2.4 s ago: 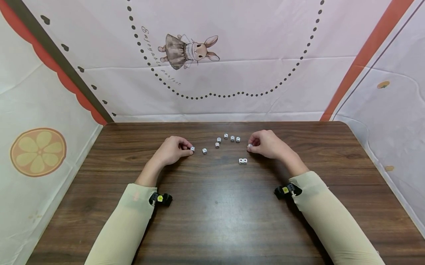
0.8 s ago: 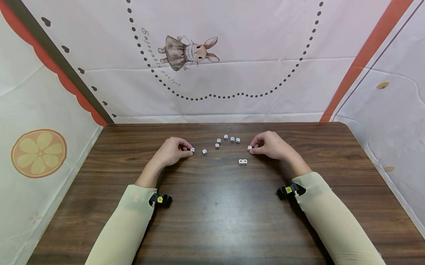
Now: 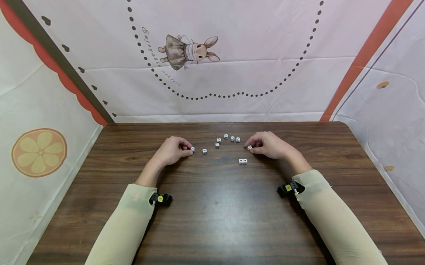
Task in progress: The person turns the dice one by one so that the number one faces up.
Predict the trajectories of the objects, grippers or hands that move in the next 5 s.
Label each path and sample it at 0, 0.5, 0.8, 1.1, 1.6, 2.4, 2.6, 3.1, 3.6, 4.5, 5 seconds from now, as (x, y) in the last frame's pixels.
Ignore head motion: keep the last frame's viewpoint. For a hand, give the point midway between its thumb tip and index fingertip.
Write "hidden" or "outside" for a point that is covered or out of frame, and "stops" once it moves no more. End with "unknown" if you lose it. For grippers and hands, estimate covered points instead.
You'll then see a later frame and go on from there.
small white die: (250, 148) (249, 148) (248, 147) (249, 146) (250, 147) (250, 147) (250, 147) (251, 147) (251, 152) (250, 160) (249, 161)
right hand: (246, 149) (246, 149) (246, 148) (247, 147) (248, 148) (249, 148) (249, 148) (250, 149) (251, 154) (250, 163) (249, 163)

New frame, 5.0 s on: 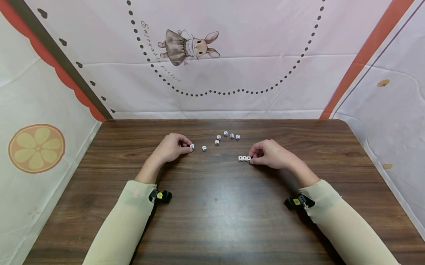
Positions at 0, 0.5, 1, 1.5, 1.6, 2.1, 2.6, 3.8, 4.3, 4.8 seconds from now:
right hand: (249, 161) (249, 155) (245, 141) (236, 137) (236, 136) (234, 139) (235, 140) (241, 143) stops

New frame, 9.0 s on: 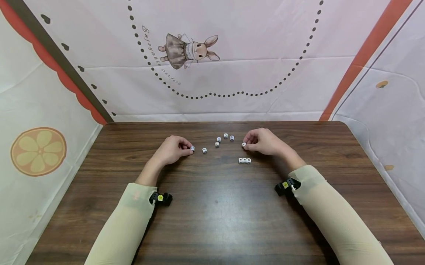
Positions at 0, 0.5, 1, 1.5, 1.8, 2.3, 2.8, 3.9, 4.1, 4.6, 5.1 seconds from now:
small white die: (244, 145) (245, 146) (245, 145) (245, 146) (244, 146) (242, 145) (243, 146) (243, 147) (243, 147) (247, 147) (252, 152)
right hand: (243, 146) (244, 147) (243, 147) (242, 147) (241, 147) (242, 146) (242, 147) (243, 148) (243, 148) (246, 149) (252, 154)

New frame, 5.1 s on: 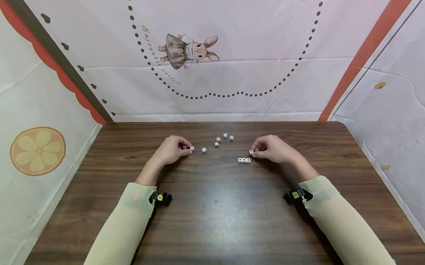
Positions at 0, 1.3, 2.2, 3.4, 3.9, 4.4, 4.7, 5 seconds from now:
right hand: (251, 154) (252, 163) (250, 155) (230, 136) (228, 139) (229, 140) (232, 140) (234, 141)

